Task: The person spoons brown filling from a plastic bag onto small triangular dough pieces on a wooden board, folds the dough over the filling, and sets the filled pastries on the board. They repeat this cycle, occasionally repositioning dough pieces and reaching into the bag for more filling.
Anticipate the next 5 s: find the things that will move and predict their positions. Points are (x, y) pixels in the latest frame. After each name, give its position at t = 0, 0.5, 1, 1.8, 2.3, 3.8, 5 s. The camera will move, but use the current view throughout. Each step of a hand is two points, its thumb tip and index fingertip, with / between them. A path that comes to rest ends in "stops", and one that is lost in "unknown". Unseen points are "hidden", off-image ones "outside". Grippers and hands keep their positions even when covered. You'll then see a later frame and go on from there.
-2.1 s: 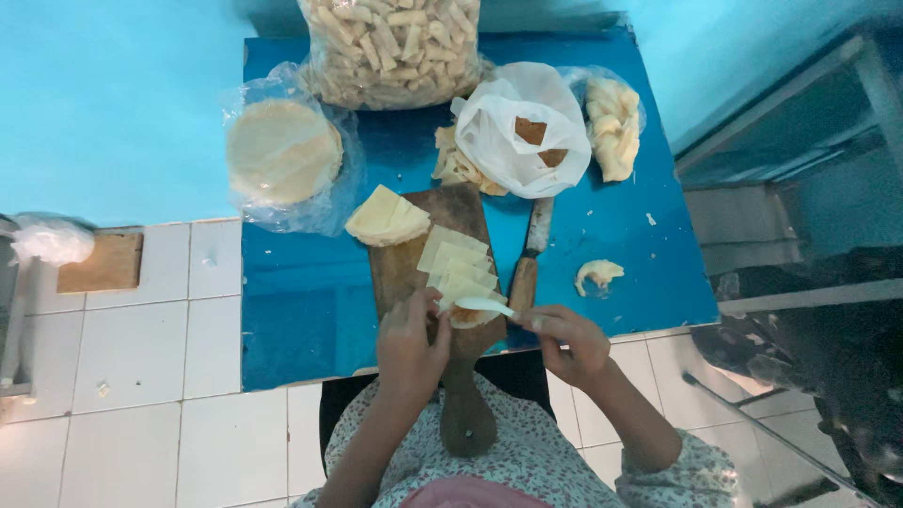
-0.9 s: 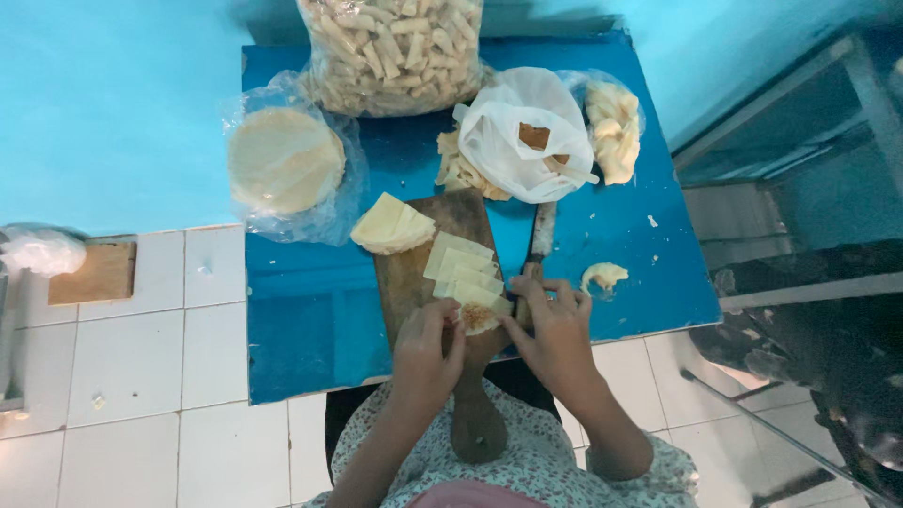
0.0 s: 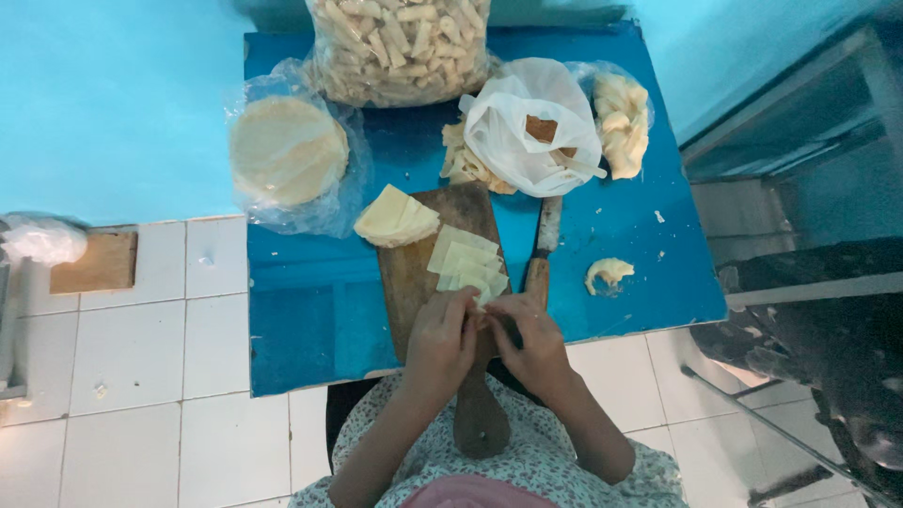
triangular dough wrapper: (480, 309) (479, 313) (481, 306) (476, 303) (477, 303) (471, 299) (461, 275)
left hand: (473, 319)/(474, 292) (473, 333)/(471, 315) (469, 327)/(472, 310) (468, 309)/(470, 303) (470, 317)/(471, 307) (465, 306)/(464, 299) (451, 290)/(452, 269)
right hand: (490, 322)/(495, 302) (499, 330)/(491, 308) (494, 330)/(490, 303) (492, 314)/(484, 300) (493, 310)/(489, 293) (485, 301)/(481, 290) (479, 288)/(471, 278)

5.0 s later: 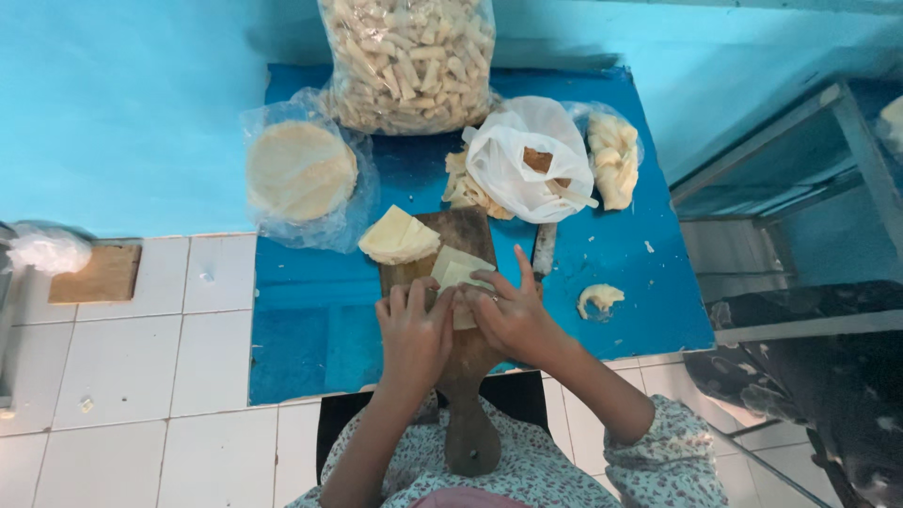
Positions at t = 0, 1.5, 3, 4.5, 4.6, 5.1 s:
white plastic spoon: (573, 193) (573, 193) (580, 184) (478, 315) (490, 298) (568, 193)
left hand: (450, 308)/(451, 288) (448, 320)/(434, 291) (445, 321)/(439, 301) (439, 317)/(427, 291) (440, 318)/(429, 291) (445, 323)/(446, 296)

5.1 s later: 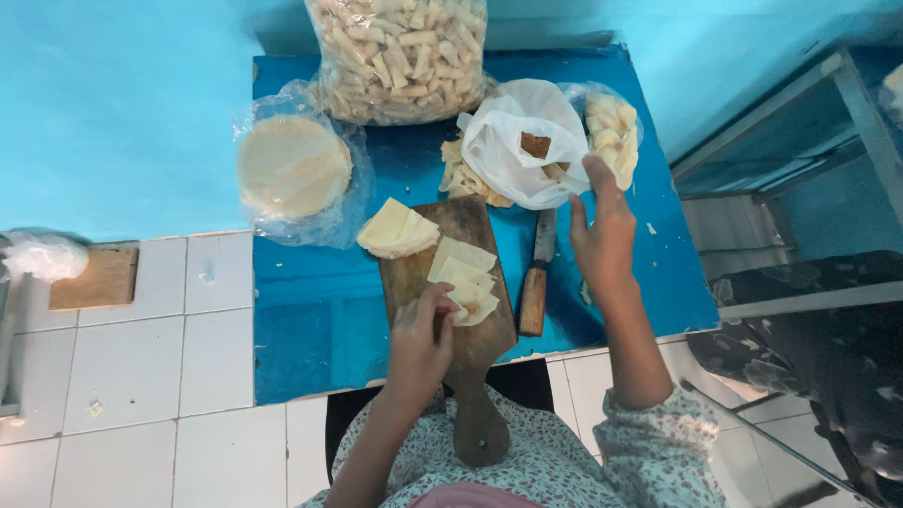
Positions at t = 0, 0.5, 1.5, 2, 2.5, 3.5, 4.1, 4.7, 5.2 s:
triangular dough wrapper: (473, 305) (472, 306) (465, 298) (466, 310) (468, 306) (461, 303) (458, 294) (457, 285) (454, 273)
left hand: (450, 315)/(450, 289) (457, 320)/(455, 290) (460, 323)/(457, 289) (460, 335)/(462, 297) (463, 324)/(461, 299) (459, 318)/(455, 307) (452, 309)/(450, 298) (447, 305)/(446, 294) (446, 297)/(436, 260)
right hand: (578, 195)/(593, 161) (533, 274)/(545, 252) (473, 328)/(484, 302) (480, 328)/(479, 299) (477, 316)/(481, 288) (474, 312)/(476, 271) (471, 307)/(468, 291) (471, 297)/(467, 284) (469, 300)/(457, 270)

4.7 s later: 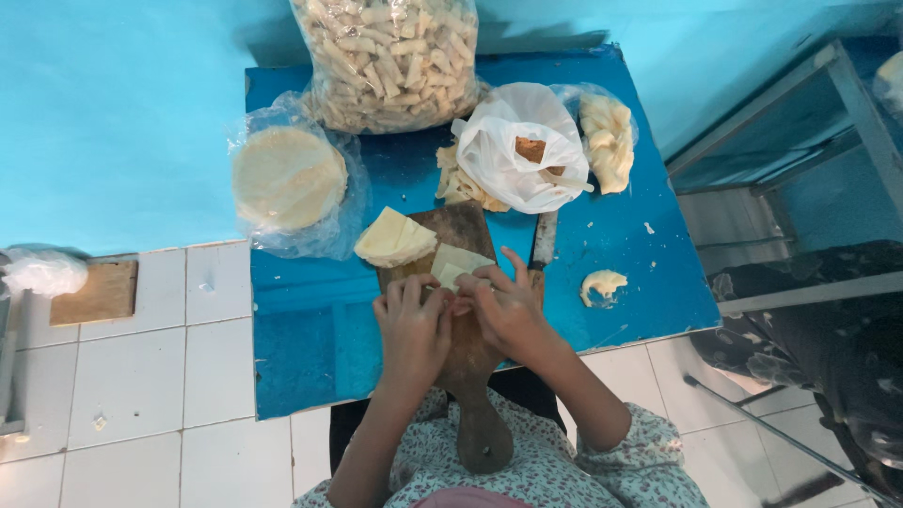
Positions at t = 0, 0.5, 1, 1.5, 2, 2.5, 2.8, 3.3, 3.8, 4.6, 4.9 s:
triangular dough wrapper: (457, 291) (454, 278) (467, 252) (448, 279) hidden hidden hidden hidden hidden hidden hidden
left hand: (448, 310)/(447, 299) (446, 302)/(435, 265) (454, 296)/(434, 258) (451, 304)/(419, 267) (441, 296)/(423, 269) (448, 301)/(434, 275) (445, 297)/(428, 275) (444, 306)/(431, 292) (440, 305)/(425, 294) (439, 311)/(429, 296) (443, 306)/(439, 300)
right hand: (471, 301)/(467, 289) (470, 304)/(457, 275) (476, 263)/(489, 214) (451, 278)/(444, 218) unknown

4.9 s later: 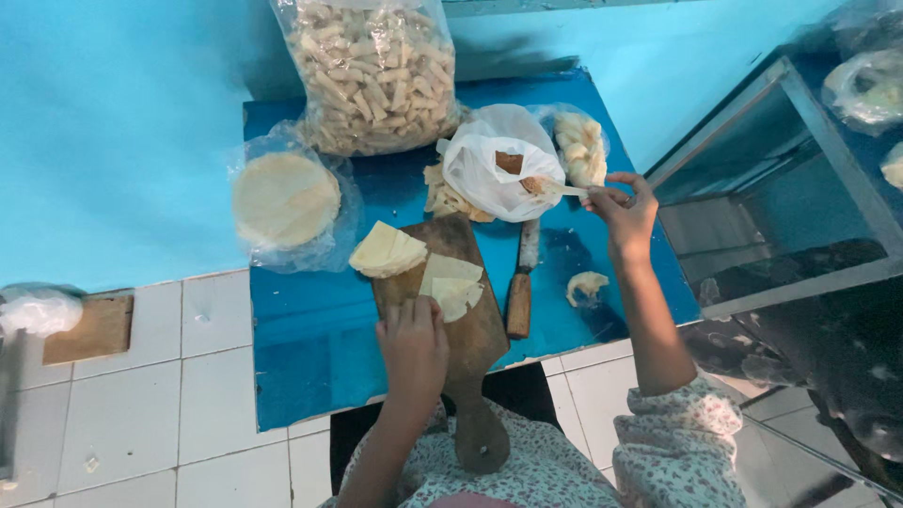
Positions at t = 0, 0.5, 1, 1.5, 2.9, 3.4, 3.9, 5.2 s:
white plastic spoon: (557, 188) (549, 173) (564, 185) (566, 186) (462, 303) (554, 186) stops
left hand: (439, 316)/(435, 310) (443, 315)/(435, 297) (439, 315)/(433, 297) (440, 316)/(433, 298) (433, 321)/(421, 293) stops
right hand: (590, 179)/(608, 165) (547, 170)/(561, 154) (595, 176)/(618, 162) (594, 176)/(614, 161) (514, 307)/(513, 305) (591, 198)/(606, 188) (571, 186)/(573, 182) (579, 163)/(600, 152)

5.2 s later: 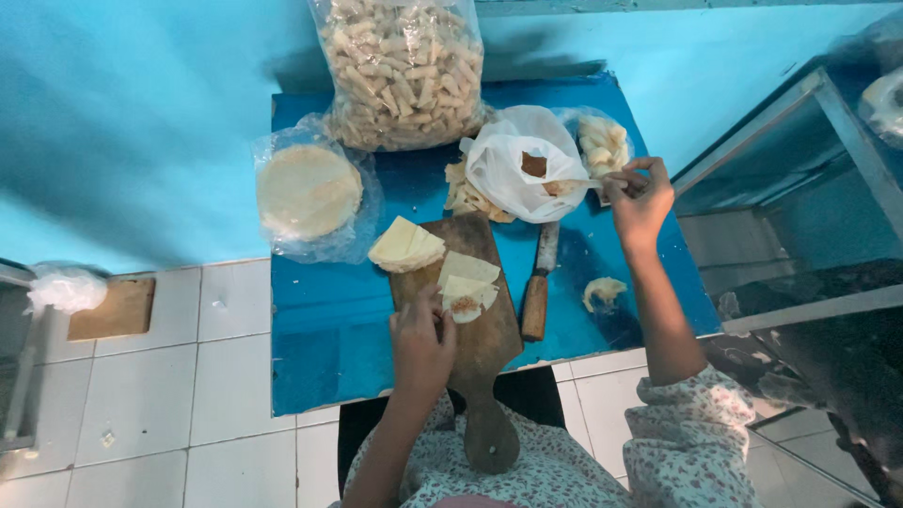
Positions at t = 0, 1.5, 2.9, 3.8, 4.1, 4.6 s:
white plastic spoon: (571, 185) (481, 304) (570, 198) stops
left hand: (448, 317)/(437, 288) (449, 313)/(439, 286) (464, 317)/(457, 283) (463, 314)/(458, 283) (465, 312)/(464, 302) (466, 320)/(463, 310)
right hand: (604, 168)/(626, 157) (526, 309)/(532, 304) (495, 301)/(498, 266) (479, 314)/(480, 284) (479, 316)/(483, 285) (483, 322)/(479, 294)

